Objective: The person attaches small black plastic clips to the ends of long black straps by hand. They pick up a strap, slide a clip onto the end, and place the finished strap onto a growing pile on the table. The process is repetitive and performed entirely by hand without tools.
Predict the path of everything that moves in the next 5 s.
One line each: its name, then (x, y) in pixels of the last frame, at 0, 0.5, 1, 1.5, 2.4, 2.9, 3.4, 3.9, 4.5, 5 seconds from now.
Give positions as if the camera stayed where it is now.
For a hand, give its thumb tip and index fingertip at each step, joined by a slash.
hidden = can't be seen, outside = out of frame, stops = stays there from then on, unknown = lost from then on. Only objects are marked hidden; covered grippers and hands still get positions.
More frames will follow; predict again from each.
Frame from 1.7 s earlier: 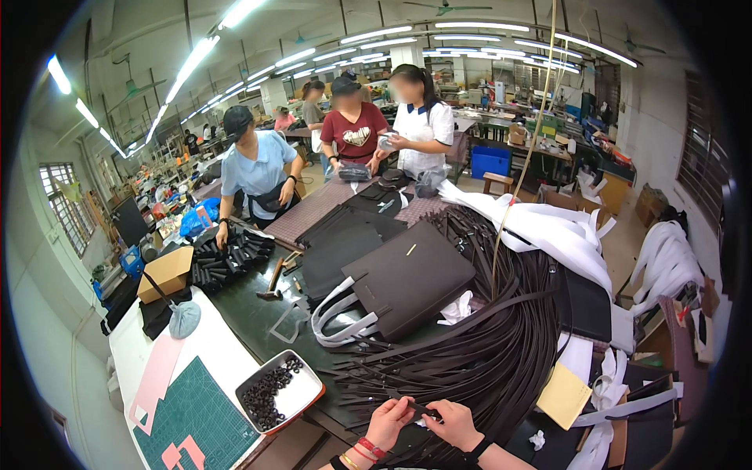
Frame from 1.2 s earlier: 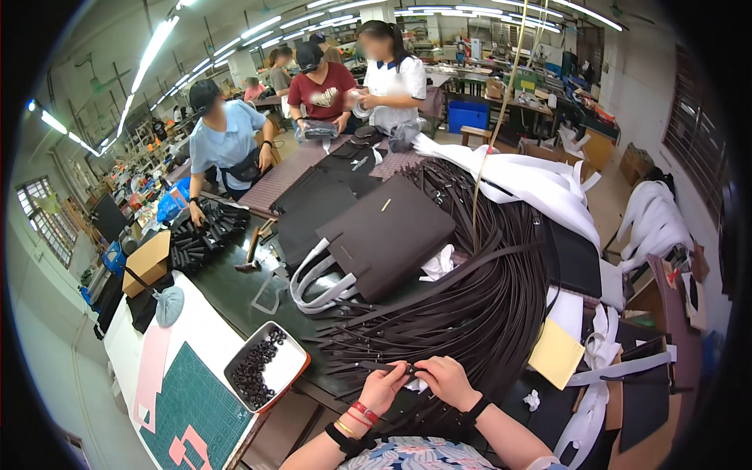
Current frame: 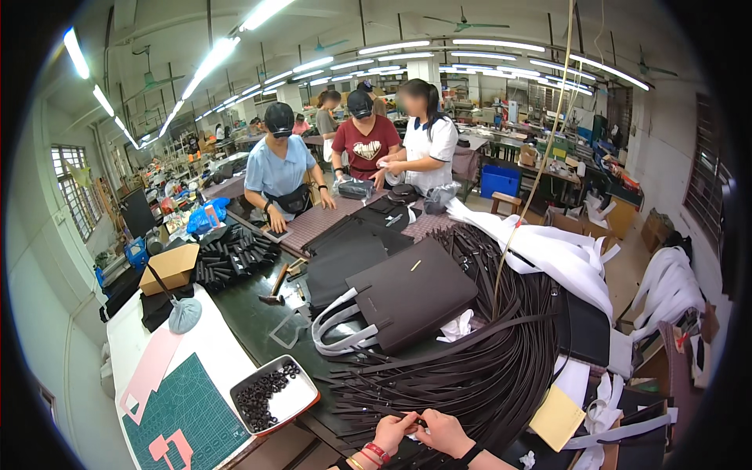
long black strap: (417, 419) (424, 419) (421, 419) (405, 439) hidden hidden hidden hidden hidden hidden
long black strap: hidden hidden hidden hidden hidden hidden (405, 431) (406, 427) (396, 417) (397, 419)
small black clip: hidden hidden hidden hidden hidden hidden hidden (304, 400) (378, 410) (385, 422)
left hand: (413, 414)/(419, 418) (421, 418)/(422, 415) (409, 413)/(406, 412) (403, 427)/(407, 435) (367, 421)/(370, 425) (279, 423)/(276, 418) (271, 411)/(273, 412) (299, 398)/(300, 395) (370, 410)/(379, 404) (377, 425)/(384, 417)
right hand: (417, 428)/(427, 422) (422, 428)/(429, 418) (431, 425)/(429, 415) (412, 447)/(411, 442) (403, 464)/(403, 459) (406, 452)/(406, 449) (413, 453)/(412, 446) (411, 440)/(409, 428) (418, 430)/(413, 417) (417, 435)/(413, 426)

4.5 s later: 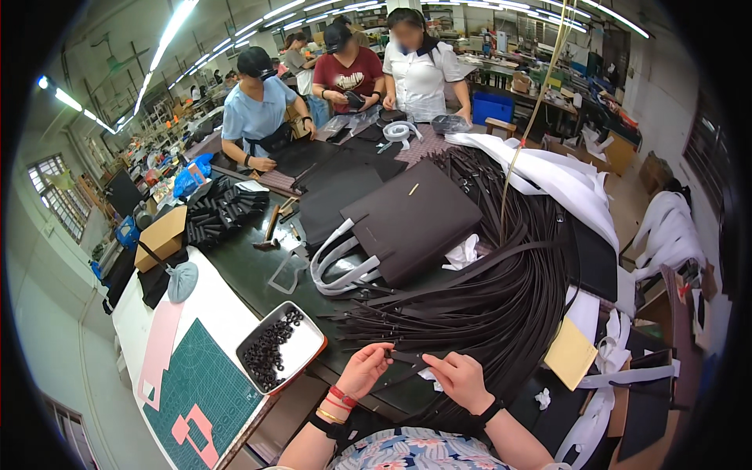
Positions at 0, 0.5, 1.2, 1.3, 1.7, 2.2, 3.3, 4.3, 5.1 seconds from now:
long black strap: (409, 357) (410, 360) (414, 371) (414, 374) (410, 369) (414, 361) (422, 365) (418, 363) (428, 403)
small black clip: (389, 351) (398, 364) (411, 375) (412, 374) (415, 368) (420, 361) (422, 364) (423, 362) hidden
left hand: (380, 352)/(390, 345) (390, 368)/(396, 358) (404, 381)/(407, 370) (405, 383)/(408, 373) (409, 375)/(410, 359) (412, 366)/(414, 357) (412, 360)/(421, 367) (409, 359)/(412, 362) (392, 351)/(400, 361)
right hand: (433, 371)/(427, 358) (433, 376)/(427, 366) (418, 379)/(420, 377) (414, 381)/(419, 380) (415, 379)/(416, 367) (423, 370)/(421, 358) (424, 375)/(424, 364) (425, 372)/(425, 357) (436, 392)/(437, 392)

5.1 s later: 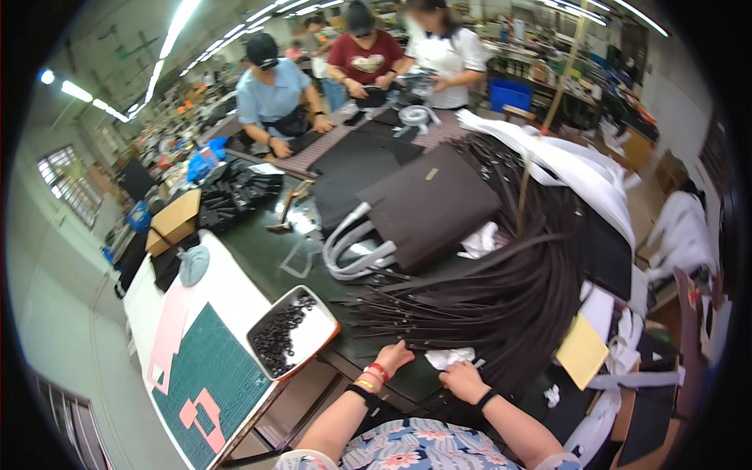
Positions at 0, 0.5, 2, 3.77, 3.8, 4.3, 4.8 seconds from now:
long black strap: hidden hidden (436, 351) hidden hidden (442, 353) (455, 349)
left hand: (403, 339)/(411, 349) (301, 337)/(297, 334) (411, 351)/(418, 343) (438, 364)/(443, 360) (438, 365)/(443, 360) (427, 344)/(432, 343) (449, 352)/(452, 348)
right hand: (446, 383)/(447, 382) (452, 390)/(456, 388) (451, 354)/(455, 354) (434, 379)/(432, 366) (432, 380)/(430, 367) (458, 362)/(457, 350) (461, 359)/(458, 344)

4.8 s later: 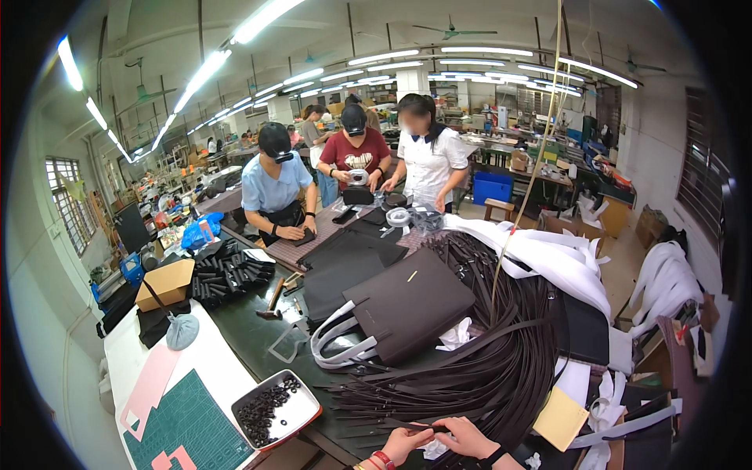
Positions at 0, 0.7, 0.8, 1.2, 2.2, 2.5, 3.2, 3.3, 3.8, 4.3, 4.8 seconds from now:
left hand: (427, 431)/(430, 428) (417, 418)/(426, 420) (421, 419)/(427, 423) (424, 421)/(431, 430) (426, 425)/(426, 427) (429, 428)/(432, 426) (426, 431)/(429, 428) (425, 427)/(430, 427) (419, 424)/(421, 430) (415, 425)/(422, 430) (381, 430)/(386, 438)
right hand: (438, 437)/(435, 424) (431, 430)/(430, 416) (431, 430)/(432, 419) (429, 434)/(434, 426) (435, 427)/(436, 418) (439, 430)/(440, 422) (442, 433)/(439, 420) (444, 432)/(441, 418) (433, 436)/(434, 424) (428, 437)/(427, 424) (458, 437)/(455, 434)

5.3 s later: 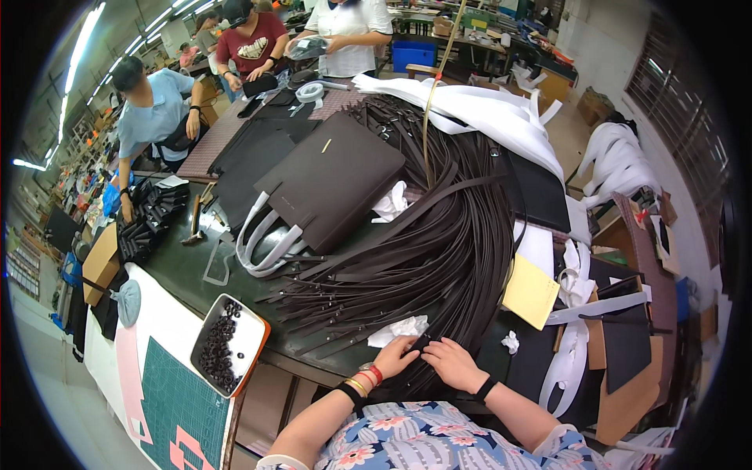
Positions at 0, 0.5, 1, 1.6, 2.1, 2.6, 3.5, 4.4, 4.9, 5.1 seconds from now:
bundle of black straps: (479, 294) (479, 290) (474, 289) (487, 291) (480, 297) (481, 301) (489, 279) stops
small black clip: hidden hidden hidden hidden hidden hidden (245, 357) (368, 328) (369, 333) (383, 341)
left hand: (418, 355)/(416, 339) (441, 331)/(431, 323) (436, 339)/(427, 324) (447, 363)/(448, 328) (442, 378)/(436, 343) (421, 395)/(427, 350) (247, 367)/(241, 357) (362, 333)/(365, 319) (366, 340)/(366, 328) (377, 345)/(379, 334)
right hand: (433, 364)/(424, 355) (458, 336)/(472, 323) (445, 330)/(445, 319) (459, 328)/(454, 316) (459, 348)/(454, 338) (431, 349)/(424, 346) (378, 349)/(391, 338) (394, 327)/(398, 324) (393, 335)/(396, 333) (388, 342)/(391, 339)

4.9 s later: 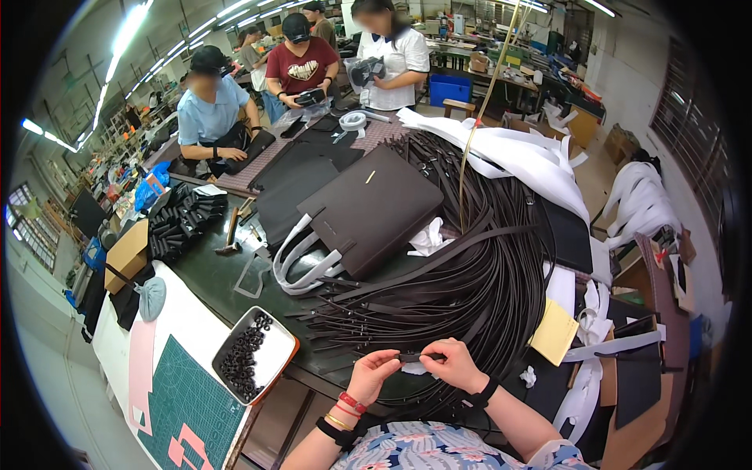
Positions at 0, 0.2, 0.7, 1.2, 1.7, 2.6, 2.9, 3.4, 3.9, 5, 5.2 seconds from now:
long black strap: (410, 357) (413, 363) (418, 353) (419, 348) (413, 343) (419, 344) (420, 347) (421, 352) (424, 355) stops
small black clip: (398, 357) (411, 365) (418, 357) (425, 348) (424, 346) (424, 342) (425, 346) (428, 352) (434, 353) stops
left hand: (395, 364)/(396, 353) (405, 369)/(407, 359) (412, 358)/(414, 351) (407, 344)/(415, 348) (413, 345)/(412, 345) (415, 342)/(420, 340) (414, 346)/(420, 343) (420, 353)/(423, 349) (427, 358)/(428, 354) (422, 354)/(423, 356) (422, 354)/(422, 357)
right hand: (423, 361)/(425, 359) (417, 366)/(420, 364) (420, 363)/(420, 352) (425, 354)/(427, 344) (420, 349)/(419, 336) (432, 347)/(428, 339) (432, 351)/(428, 341) (433, 354)/(430, 349) (437, 359)/(430, 352) (431, 361)/(433, 352) (433, 364)/(437, 352)

